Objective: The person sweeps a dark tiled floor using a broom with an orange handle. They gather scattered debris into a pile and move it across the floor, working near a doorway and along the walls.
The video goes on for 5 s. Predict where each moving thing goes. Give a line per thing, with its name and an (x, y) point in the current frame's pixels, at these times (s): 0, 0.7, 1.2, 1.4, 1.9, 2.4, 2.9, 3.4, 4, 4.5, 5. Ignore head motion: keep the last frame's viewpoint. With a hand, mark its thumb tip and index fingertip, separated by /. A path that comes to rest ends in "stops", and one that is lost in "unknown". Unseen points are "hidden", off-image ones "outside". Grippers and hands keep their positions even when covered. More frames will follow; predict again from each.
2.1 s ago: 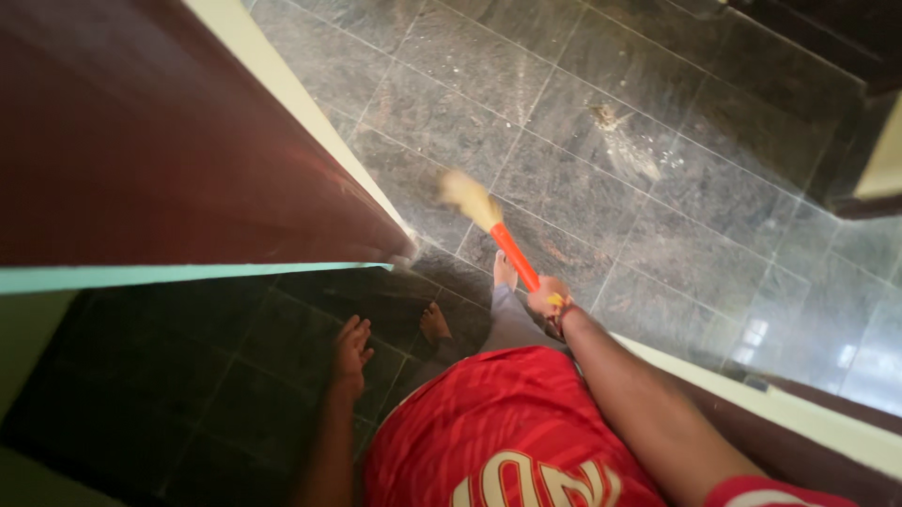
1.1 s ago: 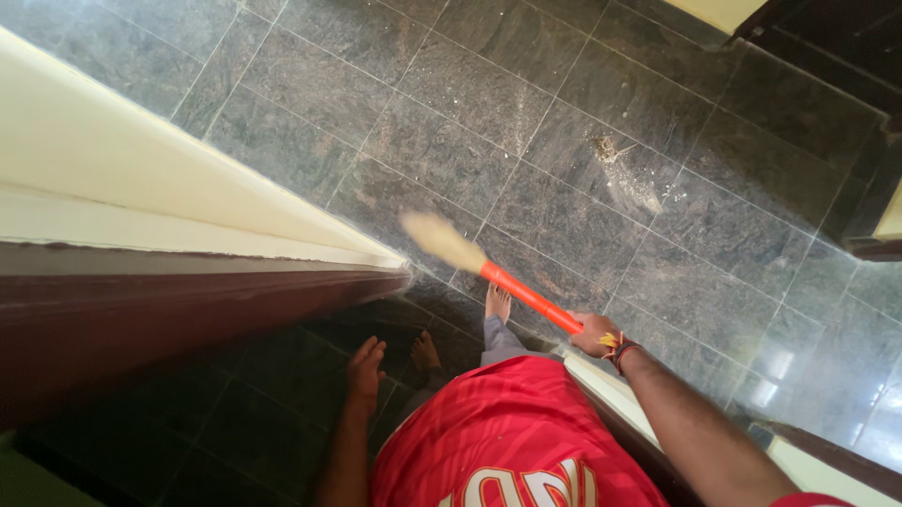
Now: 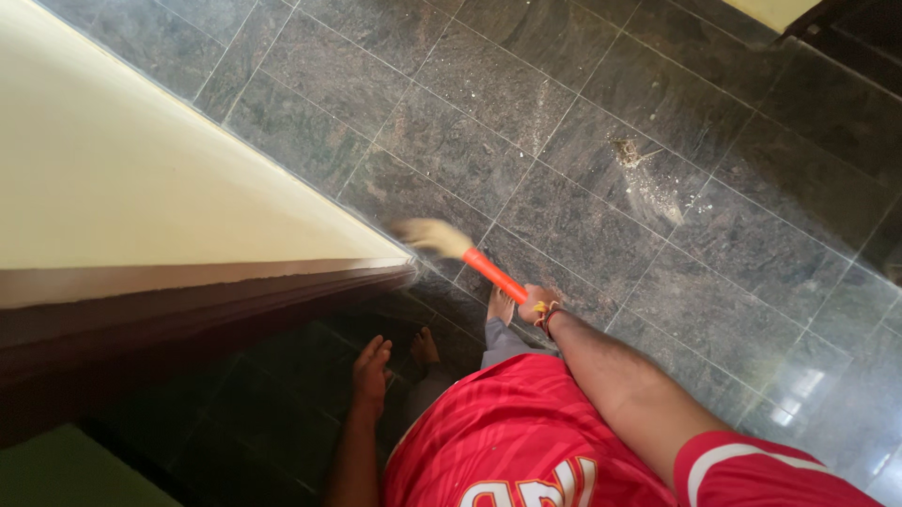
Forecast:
grass broom with orange handle: (474, 258) (516, 267) (585, 208) (552, 198) (553, 200) (583, 197) (593, 175) (597, 195) (656, 230) (650, 242) (682, 248)
left hand: (384, 351)/(381, 336) (398, 338)/(394, 324) (403, 327)/(398, 313) (406, 316)/(400, 302) (408, 291)/(404, 277) (427, 247)/(417, 241) (448, 210)/(436, 204) (489, 57)/(506, 90) outside (498, 60)/(492, 95) outside
right hand: (523, 304)/(521, 291) (593, 324)/(590, 299) (615, 291)/(620, 278) (596, 292)/(606, 267) (570, 260)/(573, 253) (608, 315)/(610, 316) (609, 303)/(615, 305) (706, 328)/(711, 325) (786, 377)/(790, 376) (784, 392)/(790, 392) (833, 402)/(841, 395)

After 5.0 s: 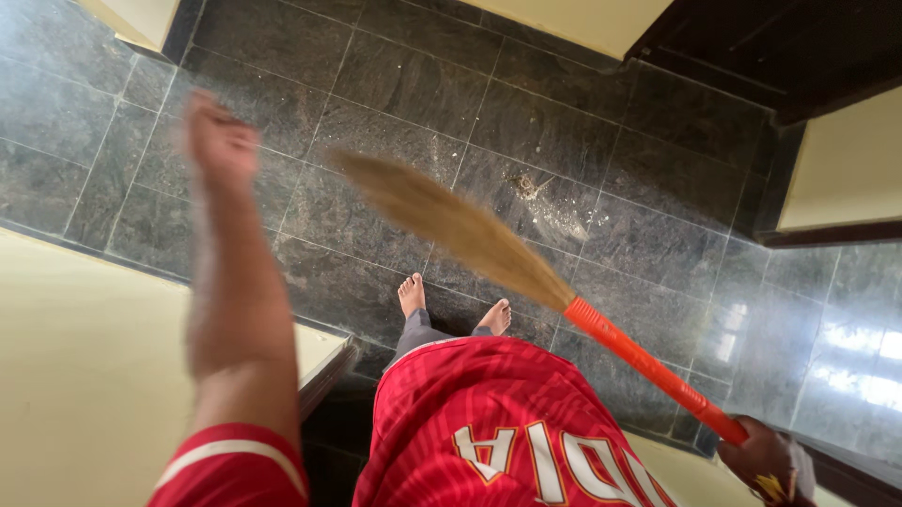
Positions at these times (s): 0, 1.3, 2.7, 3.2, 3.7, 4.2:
grass broom with orange handle: (578, 311) (540, 309) (589, 314) (517, 255) (529, 285) (571, 326)
left hand: (220, 109)/(205, 92) (148, 71)/(178, 83) (183, 40)/(199, 62) (481, 217)/(496, 204) (389, 131)/(377, 121) (224, 100)/(231, 108)
right hand: (720, 441)/(726, 428) (677, 429)/(677, 415) (660, 388)/(668, 382) (576, 345)/(585, 342) (595, 356)/(604, 350) (643, 402)/(648, 401)

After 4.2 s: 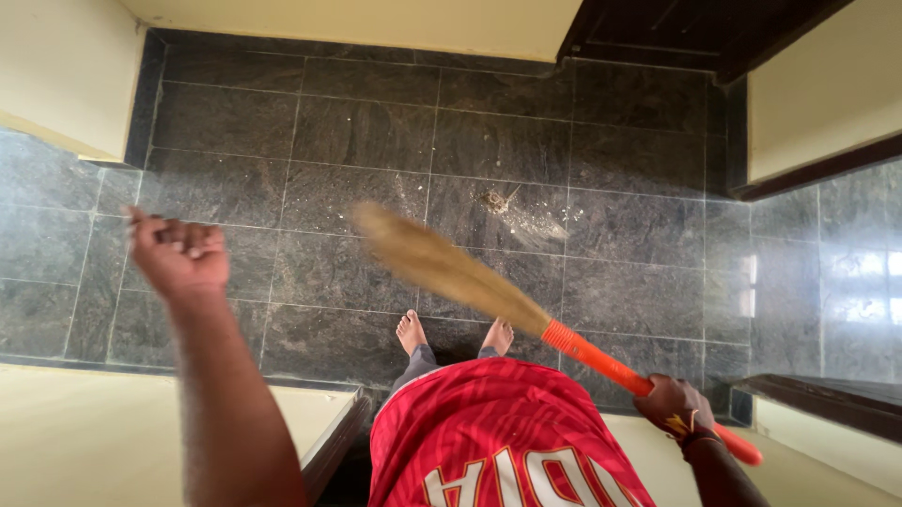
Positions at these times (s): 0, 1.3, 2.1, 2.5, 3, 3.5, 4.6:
grass broom with orange handle: (554, 334) (670, 355) (589, 279) (503, 193) (554, 204) (591, 213) (614, 224)
pile of dust and debris: (510, 213) (510, 213) (510, 213) (413, 169) (360, 165) stops
left hand: (153, 215)/(159, 222) (390, 348)/(383, 348) (382, 296)/(371, 285) (366, 292)/(359, 294) (403, 284)/(395, 285) (414, 286)/(405, 286) (463, 270)/(440, 264)
right hand: (639, 394)/(645, 391) (647, 421)/(648, 430) (573, 329)/(575, 318) (543, 261)/(538, 238) (605, 289)/(602, 269) (623, 288)/(622, 284) (642, 304)/(643, 316)

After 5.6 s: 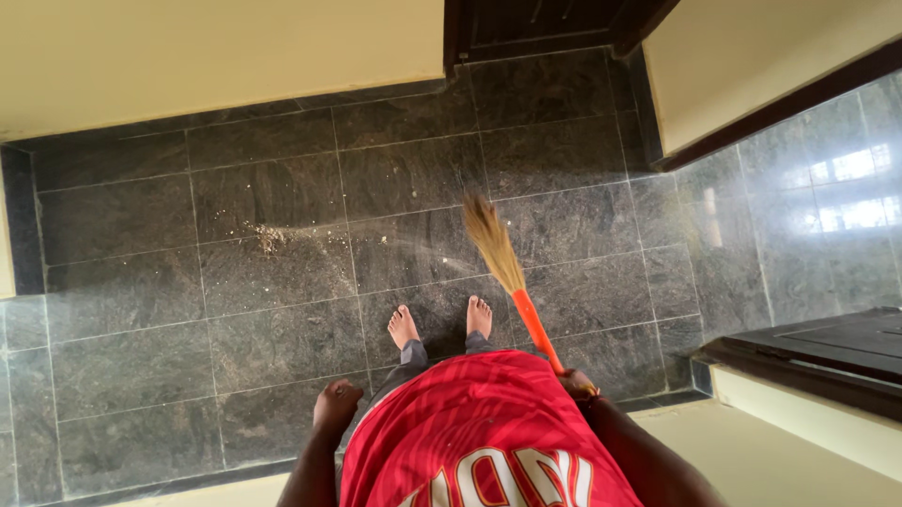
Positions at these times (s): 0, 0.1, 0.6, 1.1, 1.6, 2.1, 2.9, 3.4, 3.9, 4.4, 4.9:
grass broom with orange handle: (521, 299) (523, 305) (507, 287) (517, 297) (528, 290) (529, 278) (619, 298) (513, 271) (521, 259) (509, 318) (489, 282)
left hand: (358, 392)/(355, 400) (361, 395)/(356, 401) (365, 387)/(357, 390) (363, 399)/(356, 395) (370, 408)/(362, 405) (373, 407)/(361, 398) (368, 408)/(354, 397) (370, 414)/(357, 405) (366, 415)/(352, 405) (361, 406)/(354, 402) (356, 424)/(344, 418)
right hand: (544, 365)/(541, 377) (545, 368)/(544, 379) (547, 368)/(549, 375) (543, 375)/(546, 371) (547, 371)/(557, 376) (549, 355)/(557, 361) (591, 344)/(594, 344) (530, 331)/(530, 325) (572, 351)/(573, 342) (556, 363)/(554, 354) (577, 351)/(573, 339)

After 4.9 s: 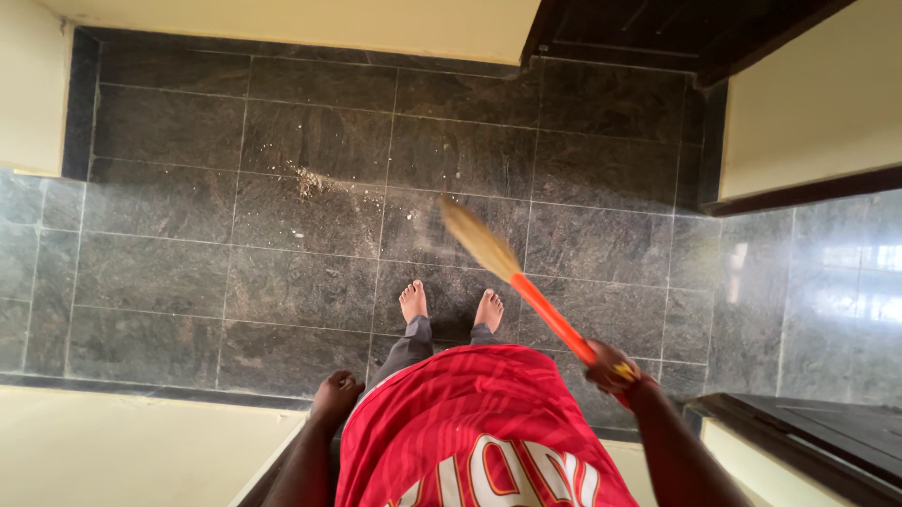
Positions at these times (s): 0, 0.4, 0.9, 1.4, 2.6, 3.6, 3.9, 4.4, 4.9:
grass broom with orange handle: (520, 282) (545, 317) (496, 286) (511, 334) (574, 377) (623, 387) (604, 316) (675, 358) (590, 254)
left hand: (361, 383)/(350, 374) (361, 378)/(363, 378) (362, 386)/(351, 377) (366, 387)/(359, 381) (365, 375)/(359, 366) (402, 338)/(396, 344) (420, 320)/(417, 315) (433, 298)/(429, 293) (454, 247)/(437, 225)
right hand: (591, 371)/(590, 358) (571, 379)/(570, 368) (562, 360)/(557, 344) (558, 374)/(554, 360) (558, 411)/(559, 404) (585, 406)/(588, 405) (592, 401)/(594, 394) (615, 396)/(616, 391) (618, 338)/(615, 324)

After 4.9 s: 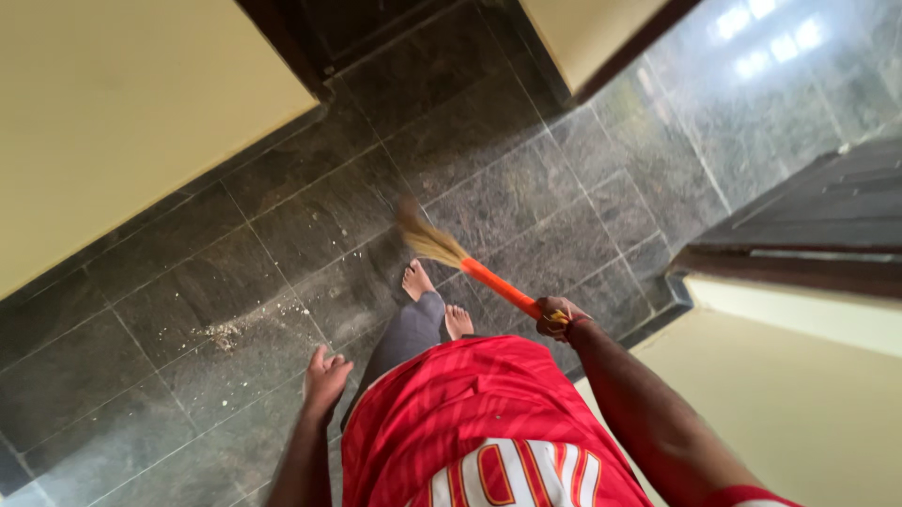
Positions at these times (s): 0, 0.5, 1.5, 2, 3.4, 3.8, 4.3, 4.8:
grass broom with orange handle: (472, 268) (553, 184) (532, 59) (481, 90) (422, 69) (404, 92) (369, 181) (283, 251)
left hand: (348, 362)/(324, 347) (331, 272)/(305, 256) (334, 178)/(313, 187) (352, 173)/(333, 185) (376, 232)/(355, 238) (378, 257)/(360, 266) (377, 269)/(370, 265) (353, 213)/(363, 213)
right hand: (541, 328)/(532, 314) (580, 274)/(575, 266) (583, 130)/(585, 122) (553, 118)/(544, 110) (481, 76)/(474, 74) (496, 106)/(491, 103) (433, 167)/(435, 167) (370, 243)/(376, 239)

